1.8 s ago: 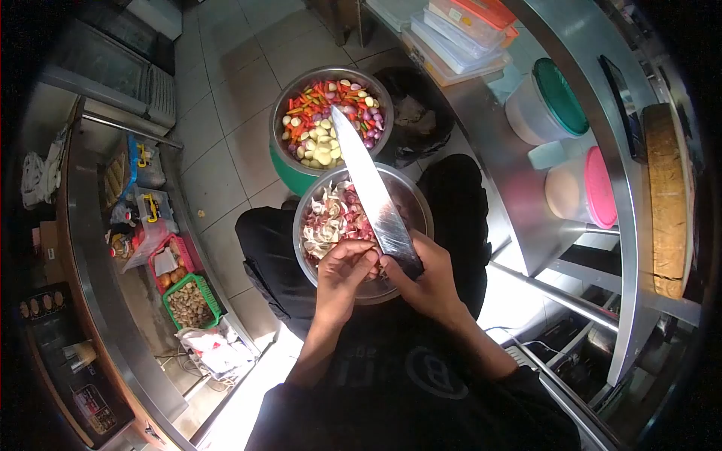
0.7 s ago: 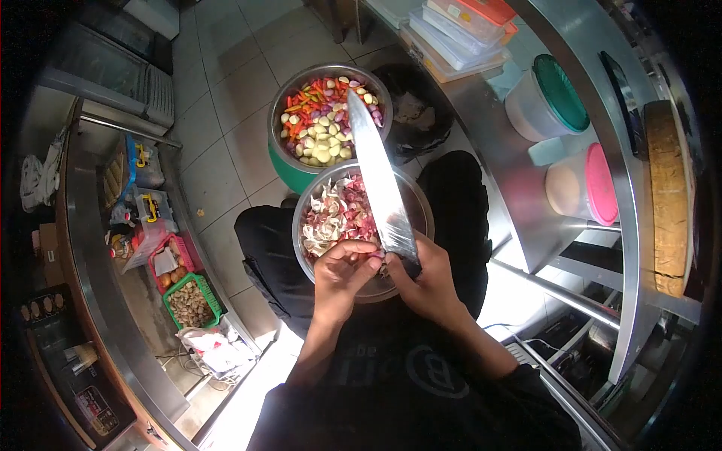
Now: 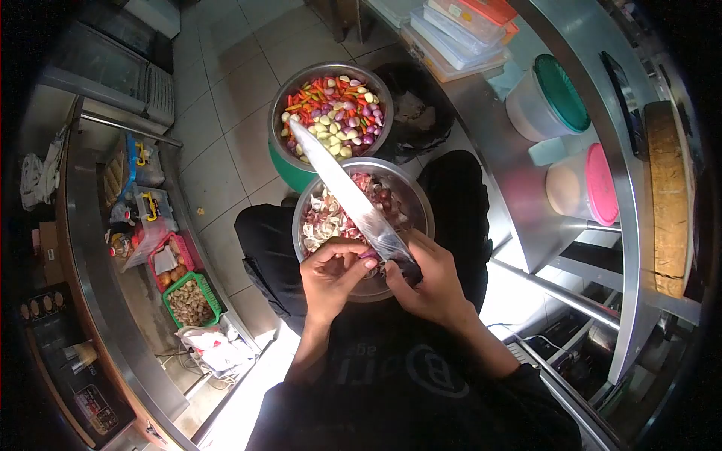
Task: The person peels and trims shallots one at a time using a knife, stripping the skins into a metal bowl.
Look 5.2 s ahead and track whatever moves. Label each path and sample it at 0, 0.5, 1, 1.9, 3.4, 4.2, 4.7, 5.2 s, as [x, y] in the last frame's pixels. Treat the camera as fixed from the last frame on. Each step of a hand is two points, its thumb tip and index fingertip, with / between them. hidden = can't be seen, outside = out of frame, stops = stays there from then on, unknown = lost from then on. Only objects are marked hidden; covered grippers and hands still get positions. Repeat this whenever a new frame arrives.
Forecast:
large kitchen knife: [357, 203] [350, 204] [343, 216] [386, 188] [390, 178] [381, 185] [368, 189] [376, 185]
left hand: [373, 263]/[365, 248] [378, 263]/[372, 247] [376, 263]/[369, 246] [305, 162]/[318, 159] [372, 253]/[371, 240] [372, 253]/[365, 234] [372, 254]/[370, 243] [373, 256]/[371, 247]
right hand: [389, 266]/[389, 238] [392, 265]/[391, 242] [390, 268]/[398, 253] [403, 257]/[407, 243] [386, 250]/[391, 240] [386, 260]/[388, 243] [386, 259]/[389, 238] [391, 256]/[395, 238]

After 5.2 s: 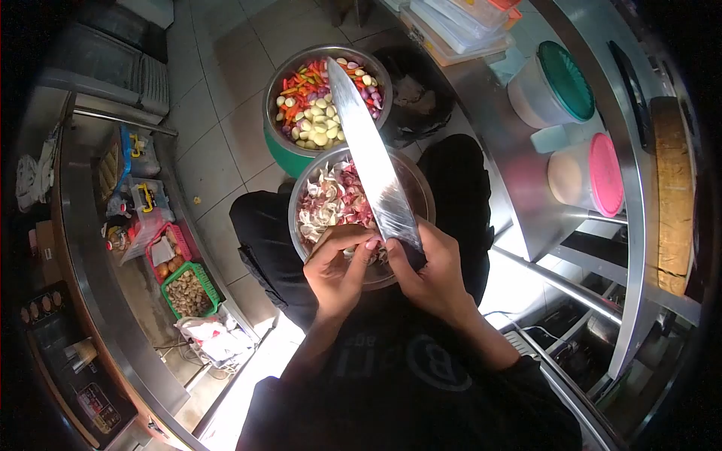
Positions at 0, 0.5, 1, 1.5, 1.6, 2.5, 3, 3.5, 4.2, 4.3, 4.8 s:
large kitchen knife: [376, 169] [381, 163] [384, 165] [367, 168] [360, 167] [353, 189] [397, 167] [373, 169] [360, 177] [354, 182] [337, 195]
left hand: [373, 244]/[370, 235] [367, 241]/[364, 230] [366, 240]/[365, 231] [349, 234]/[358, 224] [358, 235]/[366, 232] [332, 225]/[364, 210] [372, 246]/[377, 231] [370, 246]/[374, 224] [375, 251]/[372, 231] stops
right hand: [391, 244]/[395, 225] [390, 242]/[397, 216] [393, 241]/[399, 226] [386, 241]/[393, 228] [381, 245]/[386, 222] [377, 252]/[384, 237] [387, 237]/[388, 233] [394, 241]/[396, 225] [394, 247]/[393, 224] [395, 249]/[393, 223] [392, 256]/[393, 231]

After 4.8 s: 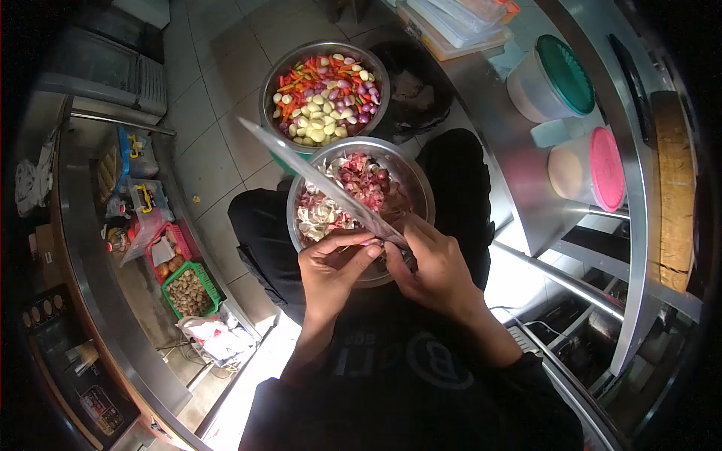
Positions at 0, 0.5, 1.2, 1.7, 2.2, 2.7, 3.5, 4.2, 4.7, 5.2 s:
large kitchen knife: [334, 192] [332, 199] [333, 193] [358, 169] [341, 190] [404, 160] [426, 156] [395, 155] [343, 187] [343, 189]
small purple shallot: hidden hidden hidden hidden hidden hidden hidden [376, 203] [368, 222] [371, 226]
left hand: [374, 251]/[369, 233] [373, 253]/[368, 237] [374, 252]/[370, 234] [372, 247]/[370, 230] [376, 249]/[374, 234] [321, 121]/[313, 112] [377, 192]/[385, 178] [375, 214]/[378, 192] [368, 230]/[362, 213] [371, 234]/[366, 220]
right hand: [391, 252]/[392, 228] [391, 257]/[395, 237] [394, 255]/[397, 235] [402, 243]/[406, 223] [393, 247]/[395, 226] [416, 234]/[422, 222] [416, 231]/[422, 218] [415, 232]/[414, 215] [391, 247]/[387, 214] [391, 248]/[388, 219]

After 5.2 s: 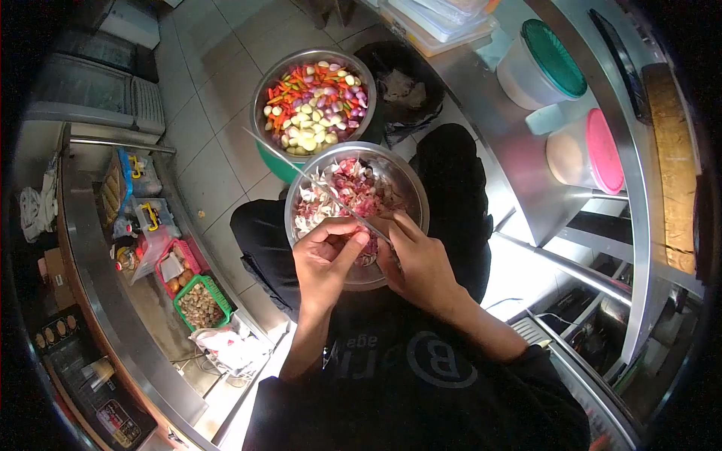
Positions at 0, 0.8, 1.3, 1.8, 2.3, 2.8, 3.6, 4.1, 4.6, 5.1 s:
large kitchen knife: [332, 196] [366, 167] [361, 173] [343, 185] [343, 180] [347, 175] [355, 174] [352, 177] [353, 174] [361, 170]
left hand: [363, 238]/[357, 225] [370, 237]/[366, 220] [348, 234]/[355, 219] [364, 239]/[356, 220] [371, 242]/[357, 224] [373, 237]/[371, 228] [368, 243]/[363, 223] [370, 245]/[366, 226] [370, 244]/[367, 224] [373, 244]/[371, 222]
right hand: [383, 250]/[377, 222] [385, 242]/[393, 219] [388, 235]/[392, 223] [384, 245]/[382, 215] [381, 244]/[387, 218] [383, 243]/[388, 219] [388, 245]/[389, 220] [383, 246]/[389, 225] [384, 247]/[391, 223] [388, 237]/[396, 226]

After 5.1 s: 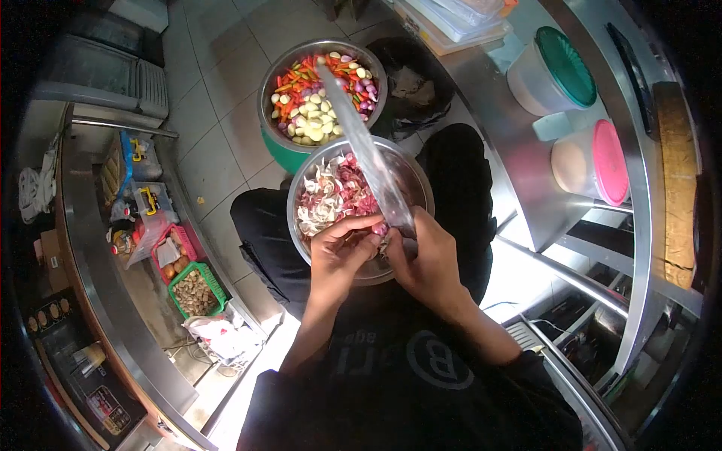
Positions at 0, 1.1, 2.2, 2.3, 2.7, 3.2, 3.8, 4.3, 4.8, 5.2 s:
large kitchen knife: [371, 163] [349, 178] [360, 171] [357, 172] [376, 163] [371, 163] [349, 179] [387, 159] [343, 190] [334, 203]
left hand: [378, 239]/[377, 217] [376, 243]/[366, 224] [370, 233]/[370, 219] [370, 231]/[369, 221] [370, 232]/[370, 225] [363, 225]/[368, 220] [367, 234]/[372, 227] [373, 239]/[364, 209] [366, 240]/[366, 225] [364, 238]/[367, 227]
right hand: [395, 233]/[403, 222] [388, 247]/[393, 222] [388, 238]/[393, 223] [386, 239]/[390, 223] [388, 236]/[397, 222] [386, 233]/[398, 222] [389, 241]/[401, 233] [392, 233]/[398, 221] [391, 249]/[393, 226] [391, 246]/[399, 235]

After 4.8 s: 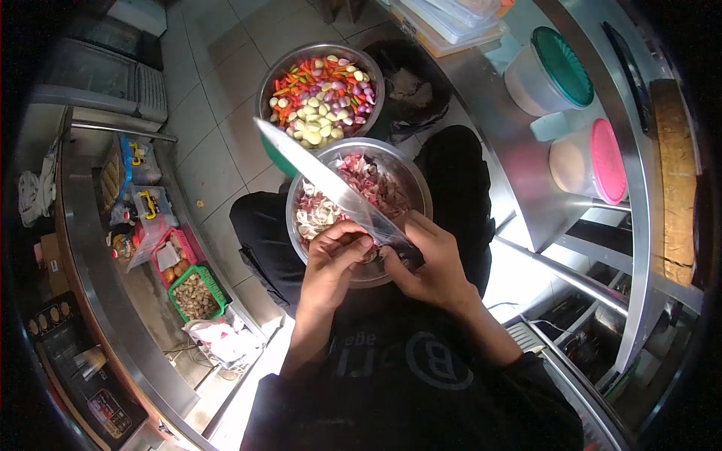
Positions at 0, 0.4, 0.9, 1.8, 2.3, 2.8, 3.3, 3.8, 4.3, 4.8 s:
large kitchen knife: [341, 193] [332, 206] [336, 193] [388, 163] [368, 175] [357, 175] [380, 159] [403, 152] [360, 168] [383, 159]
small purple shallot: [373, 241] [376, 242] [372, 242] [344, 204] hidden hidden hidden hidden hidden hidden
small purple shallot: hidden hidden hidden hidden [339, 207] [366, 240] [371, 233] [379, 236] stops
left hand: [365, 243]/[365, 227] [362, 241]/[366, 230] [361, 243]/[366, 228] [345, 211]/[339, 200] [335, 198]/[348, 177] [364, 244]/[361, 198] [371, 243]/[367, 226] stops
right hand: [389, 251]/[391, 228] [389, 249]/[397, 237] [388, 252]/[396, 231] [404, 231]/[407, 217] [389, 242]/[397, 235] [376, 247]/[379, 227] [383, 240]/[390, 229] [390, 235]/[397, 227] [390, 246]/[398, 226] [393, 241]/[399, 218]

